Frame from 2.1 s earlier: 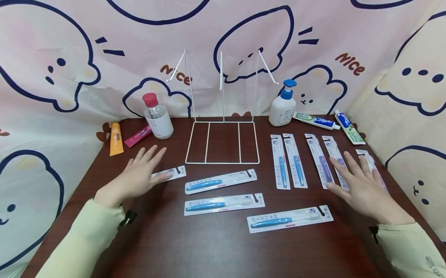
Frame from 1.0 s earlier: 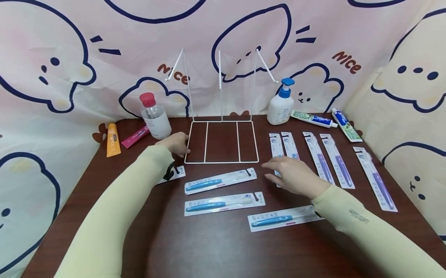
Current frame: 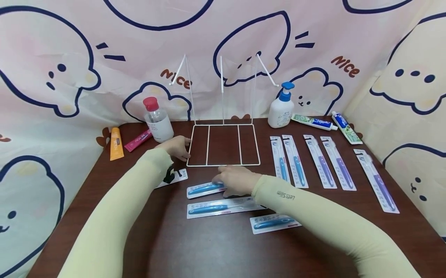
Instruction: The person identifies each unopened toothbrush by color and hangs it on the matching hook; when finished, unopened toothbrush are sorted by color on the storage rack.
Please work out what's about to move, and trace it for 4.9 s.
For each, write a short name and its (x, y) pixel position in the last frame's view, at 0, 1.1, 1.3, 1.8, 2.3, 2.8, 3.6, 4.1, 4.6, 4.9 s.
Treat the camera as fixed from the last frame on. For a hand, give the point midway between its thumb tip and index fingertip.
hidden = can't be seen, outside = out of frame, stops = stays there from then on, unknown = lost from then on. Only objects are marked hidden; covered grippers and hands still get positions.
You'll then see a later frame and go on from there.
packaged blue toothbrush: (222, 185) (235, 187) (243, 180) (255, 151) (261, 150) (255, 153) (258, 151) (283, 126) (298, 112) (293, 113)
right hand: (213, 191) (228, 190) (235, 182) (248, 155) (253, 146) (252, 149) (271, 153) (308, 139) (317, 134) (313, 136)

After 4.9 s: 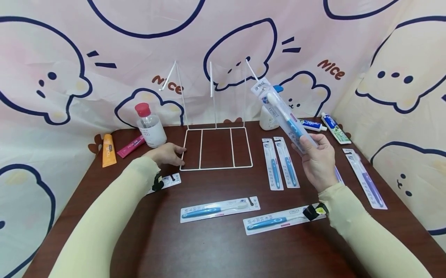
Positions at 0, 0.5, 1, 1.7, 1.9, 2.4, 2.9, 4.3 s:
packaged blue toothbrush: (281, 115) (270, 118) (256, 110) (250, 98) (248, 94) (248, 92) (245, 89) (245, 89)
right hand: (300, 137) (275, 135) (253, 127) (247, 111) (245, 108) (245, 105) (257, 119) (262, 163)

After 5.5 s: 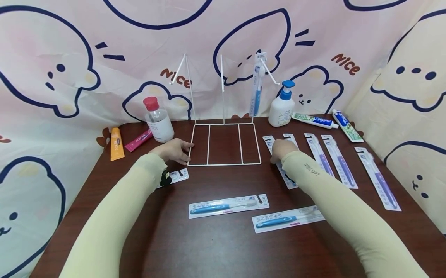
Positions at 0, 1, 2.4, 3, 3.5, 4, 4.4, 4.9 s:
packaged blue toothbrush: (280, 163) (284, 147) (274, 114) (267, 104) (264, 98) (261, 93) stops
right hand: (271, 159) (278, 148) (267, 116) (259, 106) (257, 101) (253, 94) (255, 99) (289, 150)

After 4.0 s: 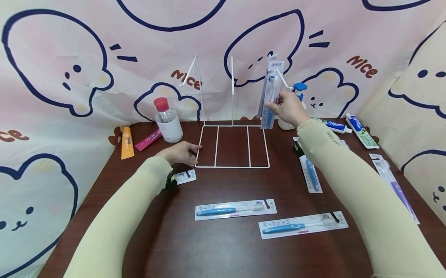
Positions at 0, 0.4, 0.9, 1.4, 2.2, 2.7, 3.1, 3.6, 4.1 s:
packaged blue toothbrush: (309, 169) (309, 169) (309, 169) (309, 165) (309, 165) (309, 165) (311, 164) (304, 139) (290, 123)
right hand: (263, 96) (266, 102) (299, 154) (302, 164) (301, 162) (300, 163) (303, 162) (299, 143) (284, 128)

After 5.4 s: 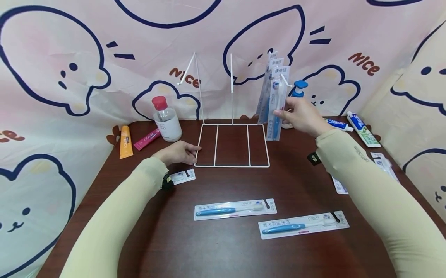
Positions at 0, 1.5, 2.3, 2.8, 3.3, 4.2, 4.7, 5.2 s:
packaged blue toothbrush: (303, 225) (303, 224) (305, 227) (306, 220) (296, 194) (290, 184) (298, 165) (301, 133)
right hand: (271, 107) (296, 223) (297, 224) (299, 221) (288, 185) (290, 190) (293, 163) (296, 128)

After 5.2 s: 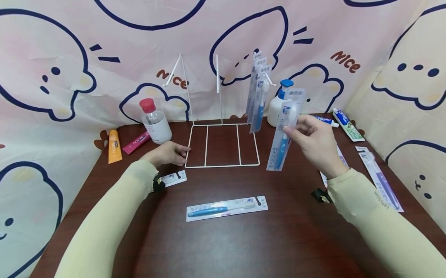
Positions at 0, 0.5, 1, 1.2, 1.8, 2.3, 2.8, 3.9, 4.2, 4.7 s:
packaged blue toothbrush: (286, 130) (274, 117) (268, 110) (266, 107) (264, 105) stops
packaged blue toothbrush: (226, 208) (226, 208) (226, 208) (226, 208) (226, 208) (226, 208) (227, 209) (247, 201) (257, 190) (259, 188)
right hand: (282, 125) (269, 110) (266, 105) (263, 103) (266, 104) (256, 159) (243, 208) (262, 197) (270, 191) (274, 187)

